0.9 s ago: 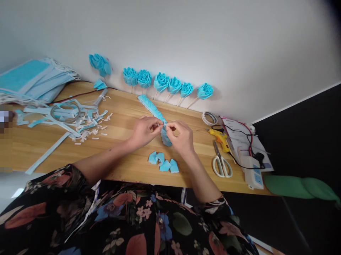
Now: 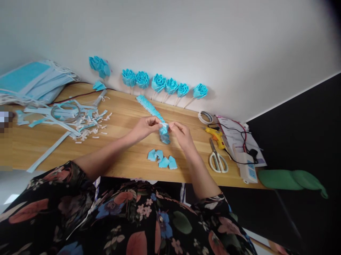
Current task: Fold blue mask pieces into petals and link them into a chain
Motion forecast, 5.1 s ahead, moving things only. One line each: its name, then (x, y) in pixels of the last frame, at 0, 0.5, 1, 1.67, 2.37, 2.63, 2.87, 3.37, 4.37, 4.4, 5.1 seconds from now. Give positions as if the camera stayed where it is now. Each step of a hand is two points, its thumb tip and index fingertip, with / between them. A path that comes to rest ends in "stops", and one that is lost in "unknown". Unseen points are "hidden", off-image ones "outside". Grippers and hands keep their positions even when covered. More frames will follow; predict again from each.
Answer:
folded blue mask petal: (164, 128) (162, 128) (162, 126) (163, 125) (162, 121) (162, 121) (162, 121) (162, 121) (171, 140) (170, 140) (178, 144)
small white tape backing strip: (165, 125) (164, 125) hidden hidden (182, 110) hidden hidden hidden hidden hidden hidden
right hand: (168, 124)/(167, 130) (165, 126)/(164, 129) (164, 125)/(163, 127) (165, 125)/(163, 128) (182, 110)/(179, 112) (128, 103)/(109, 98) (150, 105)/(143, 103) (169, 123)/(165, 122) (175, 141)/(174, 142) (174, 141)/(173, 143) (181, 142)/(180, 144)

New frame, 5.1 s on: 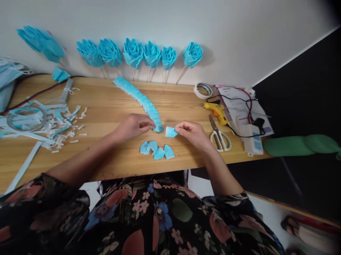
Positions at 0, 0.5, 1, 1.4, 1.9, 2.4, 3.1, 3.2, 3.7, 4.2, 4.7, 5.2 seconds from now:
folded blue mask petal: (171, 132) (161, 138) (158, 133) (158, 130) (159, 130) (159, 132) stops
folded blue mask petal: (144, 148) (144, 148) (144, 148) (144, 148) (144, 148) (144, 148) (144, 148) (144, 148) (144, 148) (144, 148) (144, 148) (164, 138)
folded blue mask petal: (159, 154) (159, 154) (159, 154) (159, 154) (159, 154) (159, 154) (159, 154) (159, 154) (159, 154) (159, 152) (174, 142) (180, 142)
folded blue mask petal: (169, 152) (169, 152) (169, 152) (169, 152) (169, 152) (169, 152) (169, 152) (169, 152) (169, 152) (168, 150) (178, 138) (195, 141)
left hand: (153, 126)/(157, 127) (152, 129)/(156, 132) (150, 129)/(156, 132) (149, 126)/(155, 129) (150, 129)/(155, 133) (150, 129)/(153, 133) (148, 128)/(155, 132) (148, 129)/(155, 133) (151, 123)/(149, 124) (146, 115)/(141, 121) (141, 109)/(138, 114) (142, 111)/(139, 115)
right hand: (174, 129)/(174, 131) (165, 134)/(165, 137) (162, 131)/(162, 133) (162, 130)/(162, 133) (170, 129)/(161, 128) (170, 128)/(161, 133) (168, 128)/(159, 133) (169, 128)/(160, 132) (179, 142)/(174, 136) (161, 155)/(159, 147) (169, 146)/(168, 136) (163, 147)/(160, 145)

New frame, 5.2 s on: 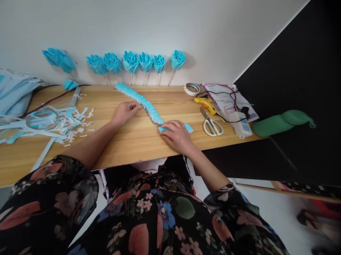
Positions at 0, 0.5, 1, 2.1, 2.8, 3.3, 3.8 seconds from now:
folded blue mask petal: (153, 134) (153, 134) (153, 134) (151, 107) (146, 100) (146, 102) (145, 104)
left hand: (141, 107)/(139, 112) (127, 95)/(129, 102) (131, 99)/(131, 106) (150, 106)/(149, 111) (146, 104)/(144, 109) (144, 100)/(144, 111) (147, 110)/(145, 110)
right hand: (162, 135)/(159, 135) (178, 105)/(173, 103) (169, 106)/(163, 104) (154, 103)/(149, 96) (149, 101)/(147, 101) (148, 104)/(150, 100) (148, 106)/(149, 103)

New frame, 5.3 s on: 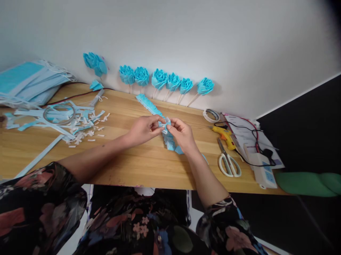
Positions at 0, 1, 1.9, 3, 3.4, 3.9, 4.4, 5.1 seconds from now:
left hand: (162, 128)/(164, 125) (162, 128)/(163, 130) (164, 126)/(163, 128) (165, 125)/(164, 111) (164, 126)/(164, 112) (164, 126)/(164, 110) (163, 125)/(162, 110) (165, 124)/(163, 119)
right hand: (166, 126)/(165, 121) (170, 122)/(167, 123) (165, 125)/(164, 125) (165, 128)/(163, 120) (166, 127)/(163, 119) (161, 131)/(159, 119) (163, 128)/(162, 117) (165, 126)/(165, 114)

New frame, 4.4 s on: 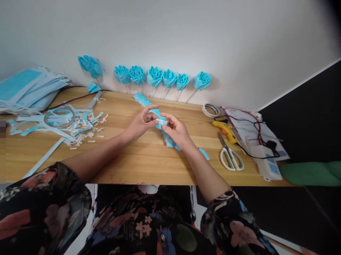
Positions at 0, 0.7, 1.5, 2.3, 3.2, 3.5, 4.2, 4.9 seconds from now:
left hand: (161, 122)/(160, 108) (163, 122)/(161, 116) (160, 120)/(156, 124) (159, 125)/(159, 128) (160, 125)/(158, 128) (160, 127)/(162, 125) (163, 125)/(158, 127) (162, 124)/(158, 127)
right hand: (161, 126)/(159, 115) (163, 124)/(162, 112) (161, 125)/(159, 116) (162, 128)/(157, 116) (162, 127)/(159, 113) (161, 128)/(158, 114) (164, 122)/(163, 110) (168, 118)/(164, 111)

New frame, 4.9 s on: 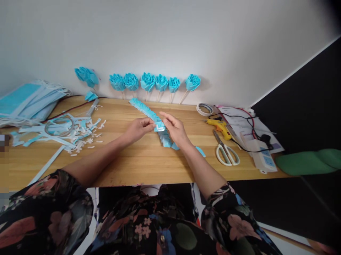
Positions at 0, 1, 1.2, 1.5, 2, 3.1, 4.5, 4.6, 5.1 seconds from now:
folded blue mask petal: (159, 126) (156, 122) (155, 122) (158, 120) (155, 118) (157, 122) (155, 119) (155, 119) (158, 120)
left hand: (157, 125)/(154, 129) (155, 122)/(151, 126) (154, 123)/(149, 126) (150, 116)/(147, 120) (152, 121)/(153, 121) (153, 124)/(154, 125) (155, 124)/(153, 125) stops
right hand: (163, 119)/(159, 113) (162, 119)/(158, 123) (158, 125)/(159, 129) (161, 122)/(162, 126) (157, 121)/(158, 124) (159, 126)/(158, 128) (158, 123)/(159, 127) stops

